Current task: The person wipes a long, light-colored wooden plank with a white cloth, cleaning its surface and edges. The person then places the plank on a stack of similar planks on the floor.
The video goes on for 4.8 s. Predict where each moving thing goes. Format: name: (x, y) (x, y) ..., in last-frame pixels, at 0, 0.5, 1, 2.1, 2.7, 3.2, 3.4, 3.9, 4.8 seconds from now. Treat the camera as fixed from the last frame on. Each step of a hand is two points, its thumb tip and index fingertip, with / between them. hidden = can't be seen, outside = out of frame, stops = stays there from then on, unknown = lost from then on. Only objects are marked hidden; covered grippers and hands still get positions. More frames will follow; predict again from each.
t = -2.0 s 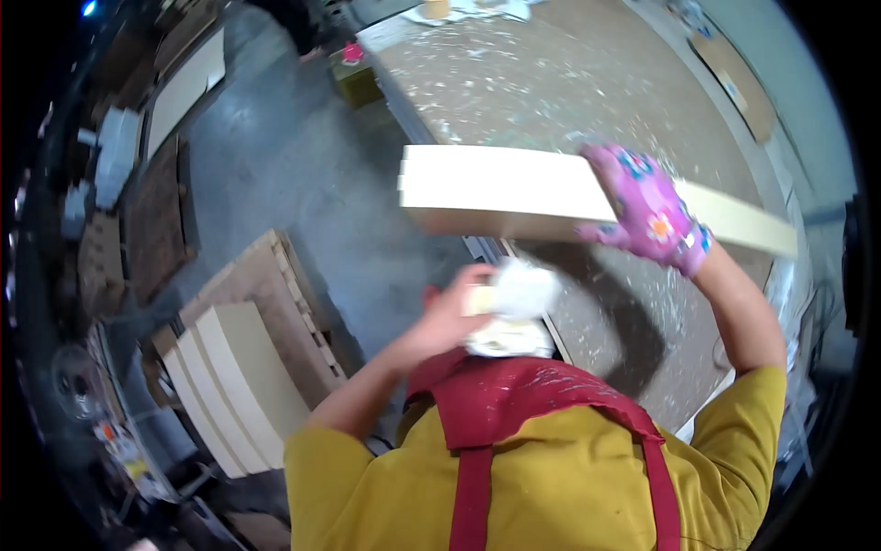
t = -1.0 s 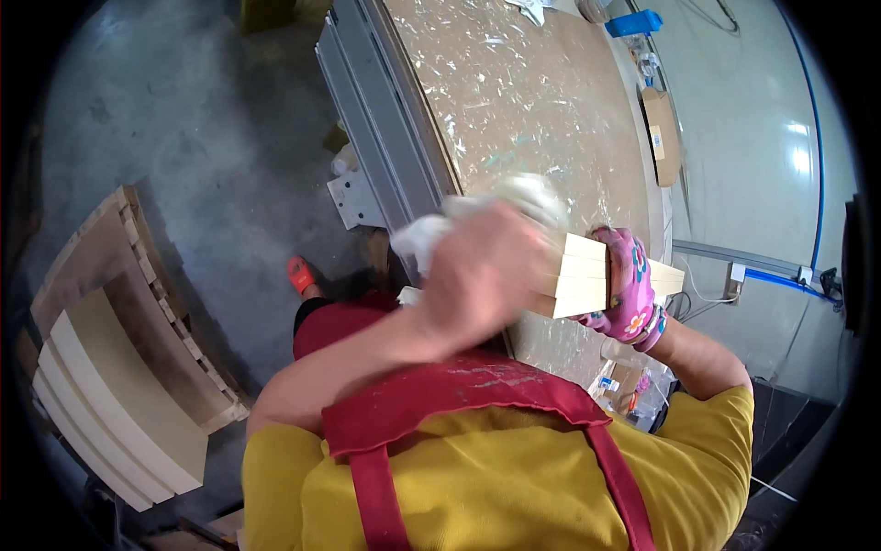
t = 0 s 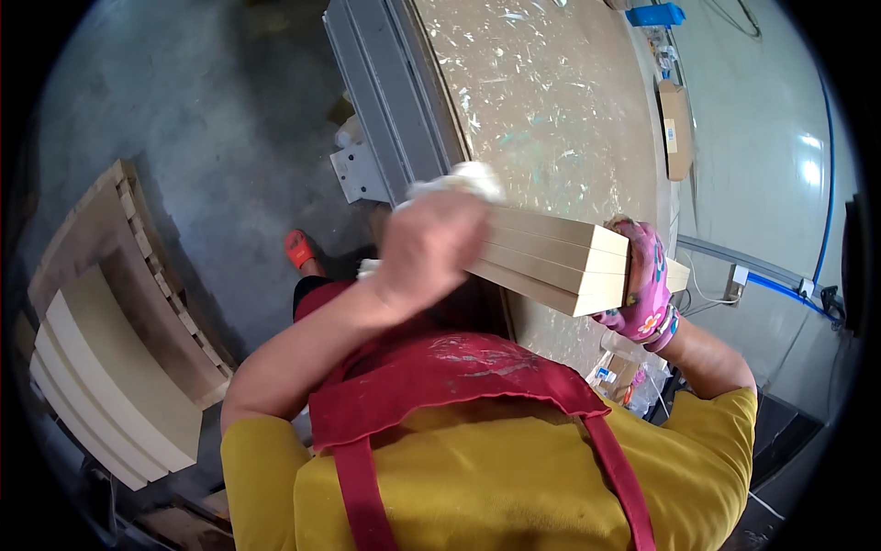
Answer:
bundle of light wooden planks: (585, 264) (580, 263) (575, 263) (578, 266) (614, 275) (589, 262) (596, 264) (603, 265) (591, 252)
white cloth: (457, 186) (428, 195) (408, 217) (437, 206) (527, 223) (420, 233) (491, 234) (502, 249) (400, 298)
left hand: (487, 224)/(476, 227) (461, 222)/(451, 219) (438, 217)/(431, 232) (458, 169)/(458, 194) (532, 304)/(527, 294) (504, 289)/(489, 272) (517, 312)/(506, 294) (547, 333)/(529, 320) (462, 260)/(430, 231)

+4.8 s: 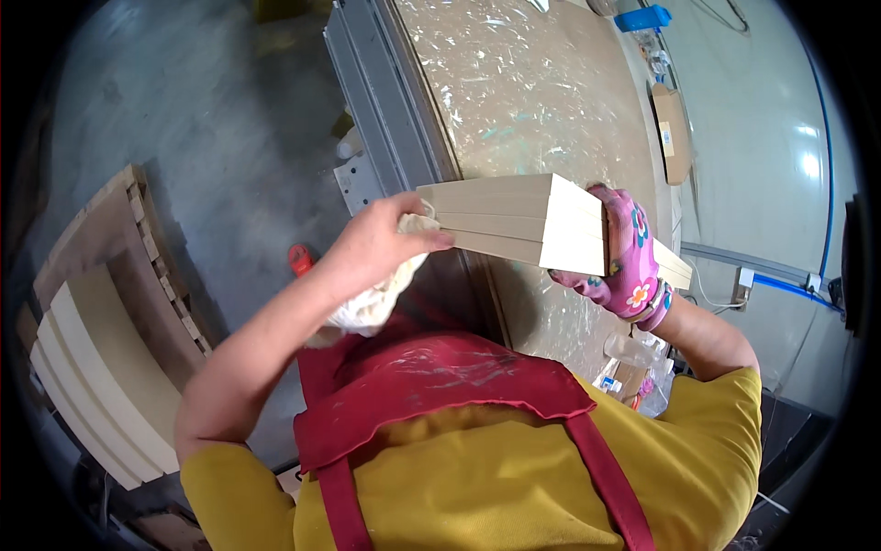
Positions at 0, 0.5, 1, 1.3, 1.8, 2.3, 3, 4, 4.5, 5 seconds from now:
white cloth: (385, 282) (398, 280) (416, 274) (418, 274) (417, 281) (430, 290) (430, 284) (432, 297) (427, 306) (396, 231)
left hand: (444, 242)/(416, 220) (452, 246)/(426, 233) (466, 247)/(439, 229) (476, 253)/(446, 231) (482, 254)/(458, 233) (502, 255)/(479, 235) (500, 255)/(481, 232) (516, 261)/(489, 240) (512, 260)/(492, 233) (431, 211)/(423, 219)

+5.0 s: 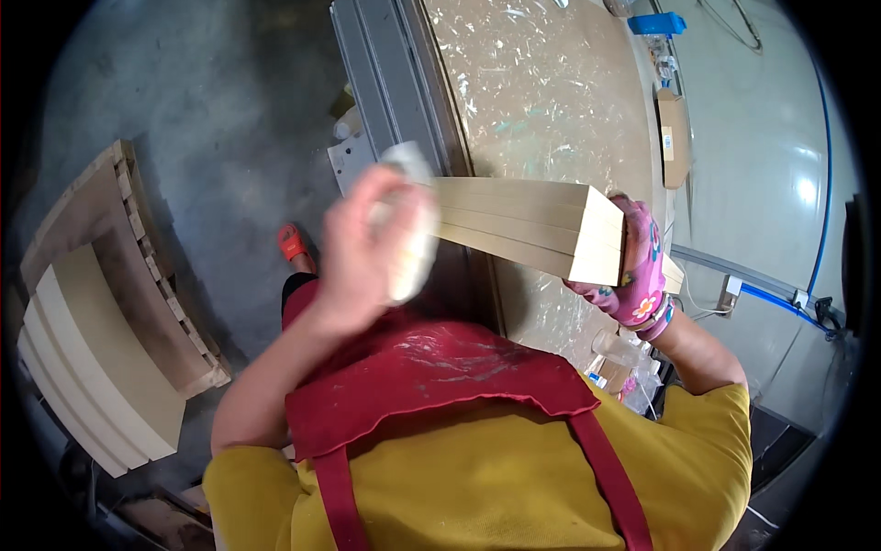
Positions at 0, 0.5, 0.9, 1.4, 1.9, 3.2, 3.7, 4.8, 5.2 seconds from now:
bundle of light wooden planks: (578, 234) (613, 248) (592, 235) (567, 236) (561, 242) (556, 243) (558, 248) (578, 251) (560, 242)
white cloth: (410, 227) (482, 196) (471, 187) (390, 243) (378, 246) (374, 258) (374, 241) (403, 182) (382, 256)
left hand: (450, 210)/(439, 216) (543, 257)/(529, 258) (496, 240)/(482, 238) (402, 198)/(408, 208) (425, 209)/(426, 217) (418, 221)/(417, 227) (418, 215)/(418, 216) (444, 174)/(437, 180) (412, 207)/(416, 211)
right hand: (568, 282)/(611, 199) (569, 280)/(611, 199) (570, 281)/(611, 201) (579, 290)/(619, 200) (584, 296)/(626, 203) (577, 305)/(619, 204) (580, 311)/(616, 207) (573, 295)/(608, 208) (574, 294)/(611, 203)

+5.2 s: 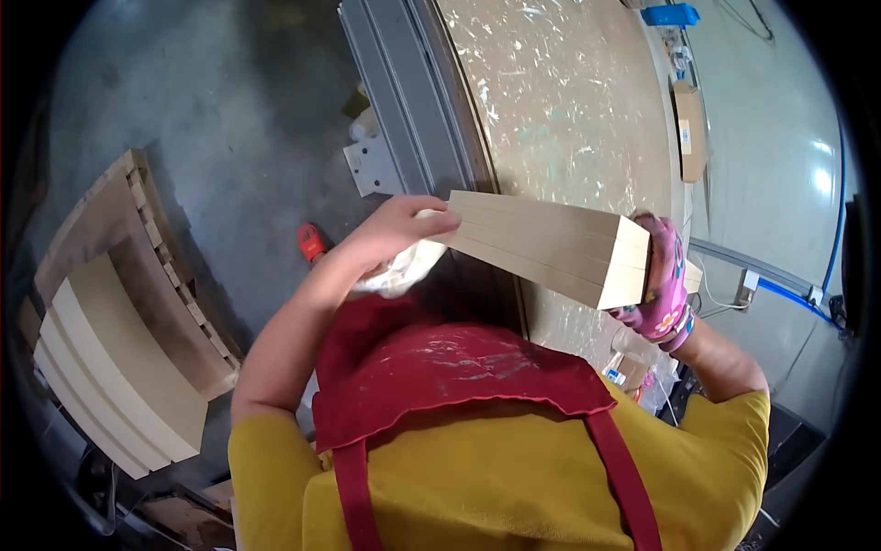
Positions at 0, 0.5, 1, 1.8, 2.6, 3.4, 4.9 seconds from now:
bundle of light wooden planks: (585, 255) (584, 253) (592, 231) (590, 235) (587, 240) stops
white cloth: (406, 266) (411, 231) (454, 235) (451, 232) (464, 256) (423, 243) (430, 251)
left hand: (436, 216)/(439, 220) (422, 177)/(435, 180) (471, 190)/(454, 172) (455, 182)/(464, 184) (452, 207)/(479, 213) (441, 201)/(455, 198) (447, 211)/(449, 193)
right hand: (598, 307)/(636, 216) (600, 309)/(639, 217) (597, 287)/(637, 211) (599, 292)/(638, 205) (601, 302)/(638, 207) stops

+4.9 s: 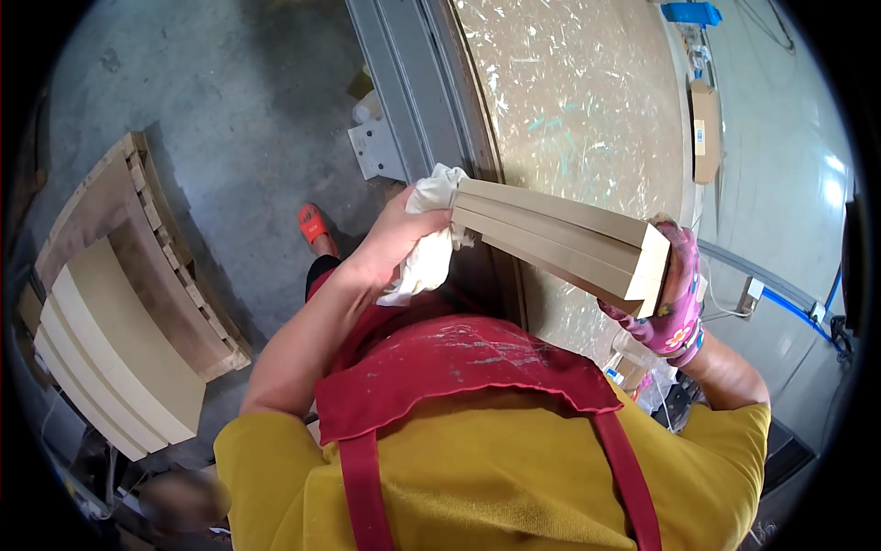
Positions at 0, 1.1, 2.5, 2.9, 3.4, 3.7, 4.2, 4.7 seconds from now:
bundle of light wooden planks: (599, 252) (648, 274) (666, 268) (654, 257) (588, 200) (658, 254) (657, 254) (651, 241)
white cloth: (431, 241) (375, 86) (612, 333) stops
left hand: (448, 205)/(451, 185) (430, 78)/(412, 54) (738, 283)/(771, 246) (558, 302)/(481, 60) (422, 192)/(403, 118) (389, 187)/(356, 138) (334, 165)/(331, 125) (374, 170)/(353, 106)
right hand: (607, 314)/(657, 220) (593, 296)/(649, 216) (616, 285)/(656, 240) (651, 280)/(687, 248) (725, 301)/(725, 295) (698, 291)/(687, 280) (702, 296)/(695, 273) (696, 285)/(687, 263)

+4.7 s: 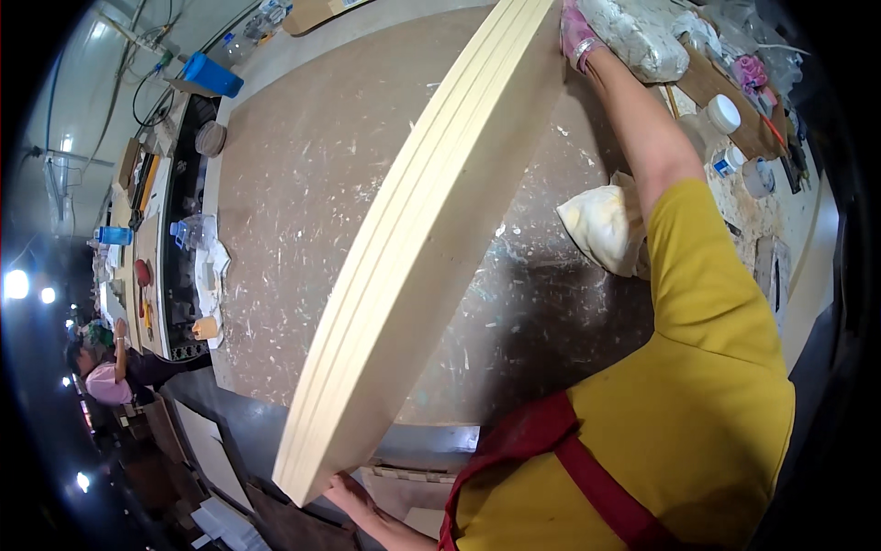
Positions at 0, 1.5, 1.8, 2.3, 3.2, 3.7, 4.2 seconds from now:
bundle of light wooden planks: (413, 234) (597, 481) (649, 506) (679, 511) (715, 504) (720, 504) (717, 515)
left hand: (329, 478)/(316, 460) (485, 463)/(471, 429) (683, 438)/(678, 398) (792, 431)/(790, 404) (799, 459)/(796, 443) (790, 474)/(789, 462) (781, 484)/(779, 473)
right hand: outside (720, 502)/(717, 486) (662, 550)/(663, 540) outside outside outside outside

